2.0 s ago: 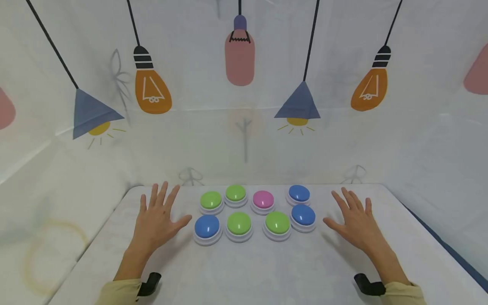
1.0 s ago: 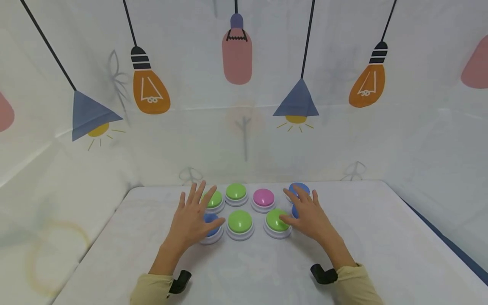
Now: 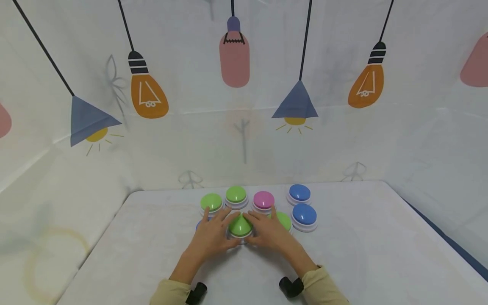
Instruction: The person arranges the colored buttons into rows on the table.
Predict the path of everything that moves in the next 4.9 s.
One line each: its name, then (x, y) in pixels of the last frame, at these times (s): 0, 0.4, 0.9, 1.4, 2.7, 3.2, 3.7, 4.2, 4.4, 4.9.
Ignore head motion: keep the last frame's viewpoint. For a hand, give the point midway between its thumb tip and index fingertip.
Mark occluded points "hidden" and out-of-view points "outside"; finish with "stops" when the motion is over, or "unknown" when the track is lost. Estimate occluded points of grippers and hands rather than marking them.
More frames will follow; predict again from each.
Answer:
green button with white base: (241, 228) (241, 228) (240, 228) (240, 231) (210, 256) (207, 254) (206, 255) (206, 256) (206, 256) (212, 256)
left hand: (240, 230) (237, 231) (238, 232) (238, 235) (209, 265) (206, 262) (204, 263) (205, 265) (205, 265) (206, 261)

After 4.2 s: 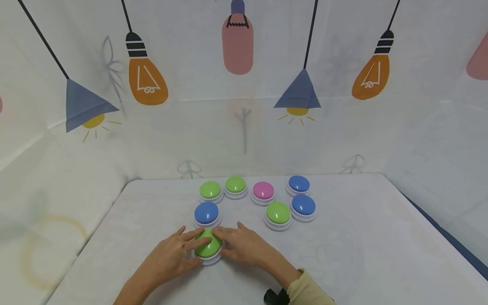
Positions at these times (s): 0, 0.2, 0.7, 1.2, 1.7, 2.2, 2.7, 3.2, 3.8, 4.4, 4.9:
left hand: (206, 255) (205, 255) (206, 251) (217, 239) (244, 212) (259, 194) (261, 192) (262, 193) (262, 192) (260, 194) (258, 207)
right hand: (215, 245) (215, 245) (219, 241) (230, 227) (258, 204) (264, 193) (265, 192) (264, 191) (263, 191) (264, 189) (264, 199)

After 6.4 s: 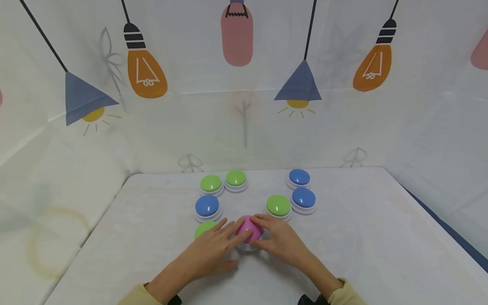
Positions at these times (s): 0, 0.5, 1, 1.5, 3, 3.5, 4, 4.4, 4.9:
blue button with white base: (207, 208) (207, 208) (207, 208) (207, 208) (207, 208) (210, 206) (209, 206) (208, 206) (215, 199)
left hand: (245, 252) (244, 257) (244, 256) (244, 255) (208, 211) (205, 212) (206, 211) (206, 212) (212, 205)
right hand: (252, 234) (250, 238) (250, 239) (249, 239) (223, 205) (215, 205) (212, 206) (211, 206) (217, 200)

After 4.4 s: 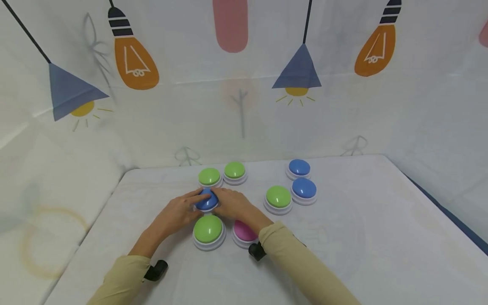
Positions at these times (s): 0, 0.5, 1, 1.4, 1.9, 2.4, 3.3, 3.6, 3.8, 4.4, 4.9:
blue button with white base: (207, 202) (213, 194) (240, 197) (266, 207) (289, 225) (291, 233) stops
left hand: (205, 207) (211, 200) (239, 206) (267, 217) (290, 234) (292, 240) (291, 238) (289, 232) (288, 222) (280, 203) (278, 202)
right hand: (210, 201) (216, 194) (244, 199) (271, 210) (295, 227) (296, 235) (295, 233) (293, 230) (291, 220) (284, 200) (280, 198)

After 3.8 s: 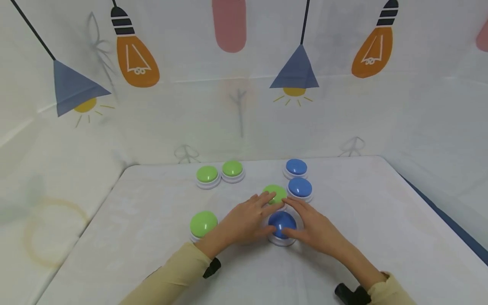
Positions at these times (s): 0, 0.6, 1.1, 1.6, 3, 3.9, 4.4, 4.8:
green button with white base: (274, 195) (274, 195) (275, 197) (275, 197) (275, 197) (279, 190) (291, 193) (305, 201)
left hand: (281, 219) (275, 201) (273, 200) (273, 202) (270, 198) (275, 195) (286, 200) (301, 209)
right hand: (285, 218) (279, 198) (276, 196) (275, 197) (275, 198) (278, 192) (289, 193) (304, 202)

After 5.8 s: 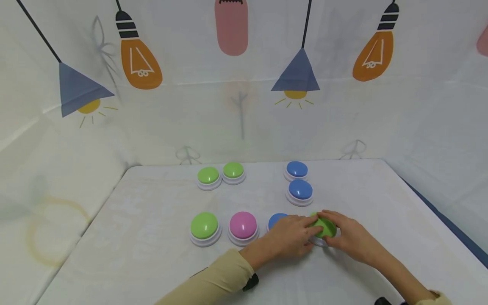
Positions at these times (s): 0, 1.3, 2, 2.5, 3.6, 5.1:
left hand: (321, 240) (321, 242) (281, 212) (236, 187) (208, 179) (206, 181)
right hand: (324, 229) (321, 228) (285, 202) (256, 185) (212, 167) (210, 175)

